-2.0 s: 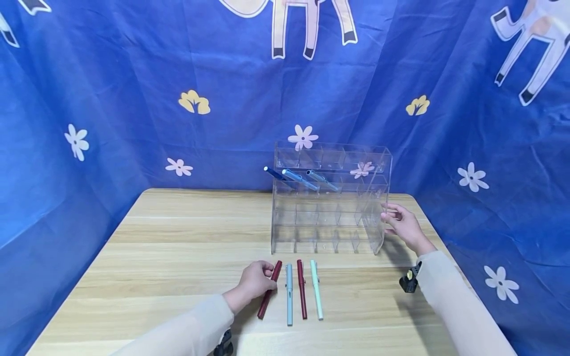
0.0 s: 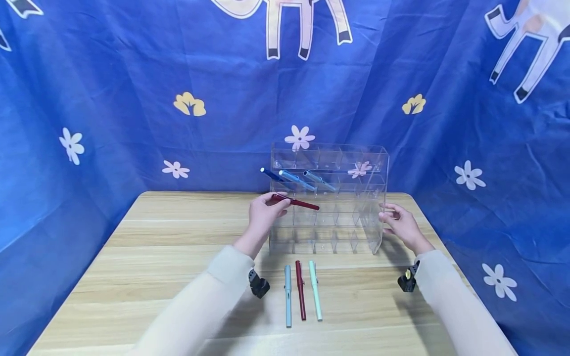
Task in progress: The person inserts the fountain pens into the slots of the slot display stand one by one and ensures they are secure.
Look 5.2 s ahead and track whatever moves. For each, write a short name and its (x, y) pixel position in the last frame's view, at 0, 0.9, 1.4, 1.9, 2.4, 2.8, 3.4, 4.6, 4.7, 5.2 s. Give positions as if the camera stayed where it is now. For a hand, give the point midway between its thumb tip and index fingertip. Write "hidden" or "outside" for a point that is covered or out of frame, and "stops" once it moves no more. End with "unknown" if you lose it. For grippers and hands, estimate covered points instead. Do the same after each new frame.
dark red fountain pen: (296, 202) (312, 204) (317, 209) stops
left hand: (273, 198) (295, 200) (301, 205) (299, 206) (294, 206) (294, 206) (283, 206) (270, 273) (271, 275) (276, 282)

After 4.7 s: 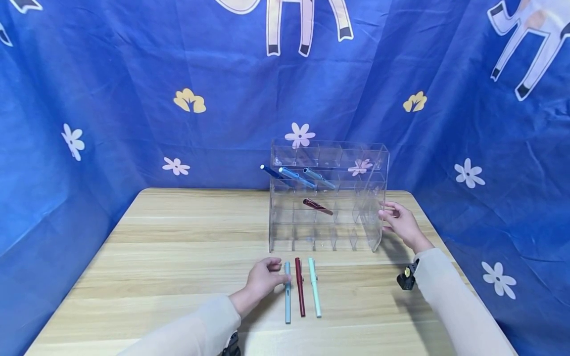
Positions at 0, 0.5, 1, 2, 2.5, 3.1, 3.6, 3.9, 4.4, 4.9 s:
gray-blue fountain pen: (288, 293) (287, 293) (278, 290) (271, 274) (279, 263) (274, 223) (272, 199) (277, 201) (287, 204) (296, 206)
left hand: (271, 272) (275, 279) (266, 280) (261, 268) (263, 254) (253, 218) (250, 197) (255, 199) (267, 203) (275, 205)

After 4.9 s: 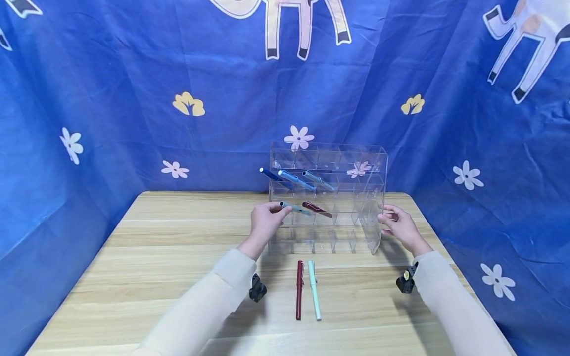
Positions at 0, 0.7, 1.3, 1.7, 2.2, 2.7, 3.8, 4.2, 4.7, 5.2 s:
left hand: (274, 207) (271, 204) (269, 202) (268, 202) (268, 202) (268, 204) (267, 204) (261, 202) (238, 220) (245, 251)

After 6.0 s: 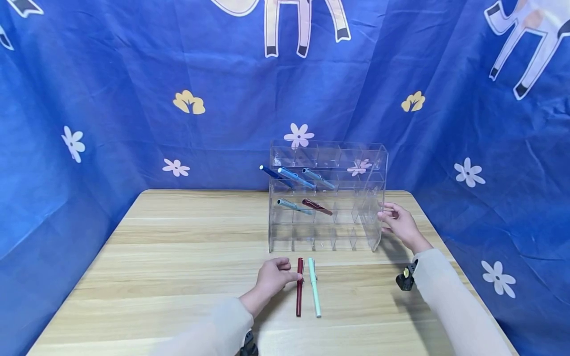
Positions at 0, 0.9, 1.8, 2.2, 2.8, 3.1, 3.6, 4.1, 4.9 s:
dark red fountain pen: (299, 287) (295, 285) (291, 273) (288, 255) (255, 210) (250, 201) (260, 201) (268, 204) (275, 206)
left hand: (279, 270) (282, 277) (281, 268) (273, 252) (236, 208) (233, 201) (243, 200) (249, 199) (249, 201)

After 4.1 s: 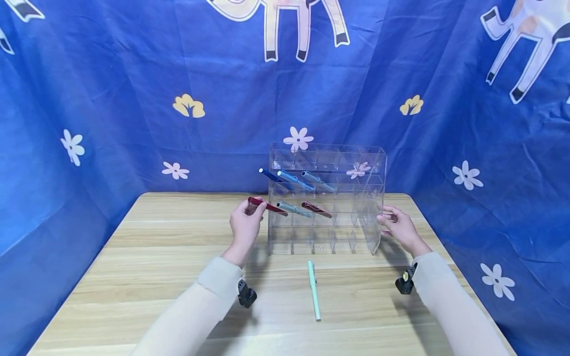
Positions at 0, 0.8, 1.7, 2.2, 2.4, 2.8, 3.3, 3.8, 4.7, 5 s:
left hand: (249, 202) (249, 204) (250, 203) (249, 202) (249, 202) (250, 202) (242, 201) (224, 224) (267, 265) (283, 271)

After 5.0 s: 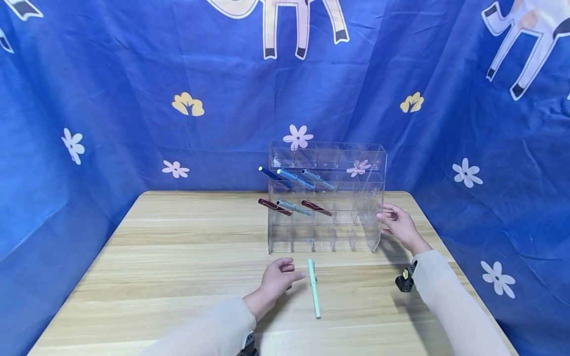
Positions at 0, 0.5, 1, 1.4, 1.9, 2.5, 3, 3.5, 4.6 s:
mint green fountain pen: (314, 289) (314, 289) (315, 288) (313, 289) (308, 286) (315, 275) (308, 252) (279, 232) (271, 234)
left hand: (283, 268) (296, 273) (301, 275) (300, 280) (297, 282) (304, 270) (290, 248) (261, 230) (252, 236)

